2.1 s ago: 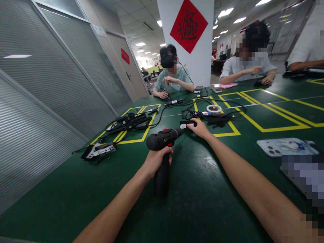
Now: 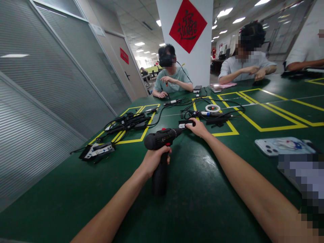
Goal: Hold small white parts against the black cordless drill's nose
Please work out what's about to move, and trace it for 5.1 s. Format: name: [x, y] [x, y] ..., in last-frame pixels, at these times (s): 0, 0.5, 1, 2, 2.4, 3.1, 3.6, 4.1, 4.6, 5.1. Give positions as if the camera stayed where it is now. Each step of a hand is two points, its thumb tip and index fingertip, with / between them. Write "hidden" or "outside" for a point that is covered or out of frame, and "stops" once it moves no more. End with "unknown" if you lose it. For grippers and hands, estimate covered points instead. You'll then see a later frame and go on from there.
black cordless drill: [160, 151] [160, 150] [160, 150] [161, 157] [178, 173] [181, 173] stops
left hand: [170, 148]/[172, 152] [170, 148]/[172, 151] [170, 148]/[172, 151] [172, 160]/[171, 158] [183, 184]/[183, 157] unknown
right hand: [187, 125]/[189, 120] [187, 125]/[189, 120] [187, 125]/[189, 120] [190, 121]/[191, 117] [199, 115]/[193, 115] unknown

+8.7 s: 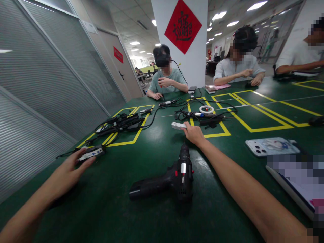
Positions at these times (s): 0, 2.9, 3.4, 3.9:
small white plastic part: [179, 126] hidden hidden [44, 195]
right hand: [183, 129]/[184, 125] [186, 131]/[182, 123] [190, 132]/[183, 123] [179, 131]/[171, 122]

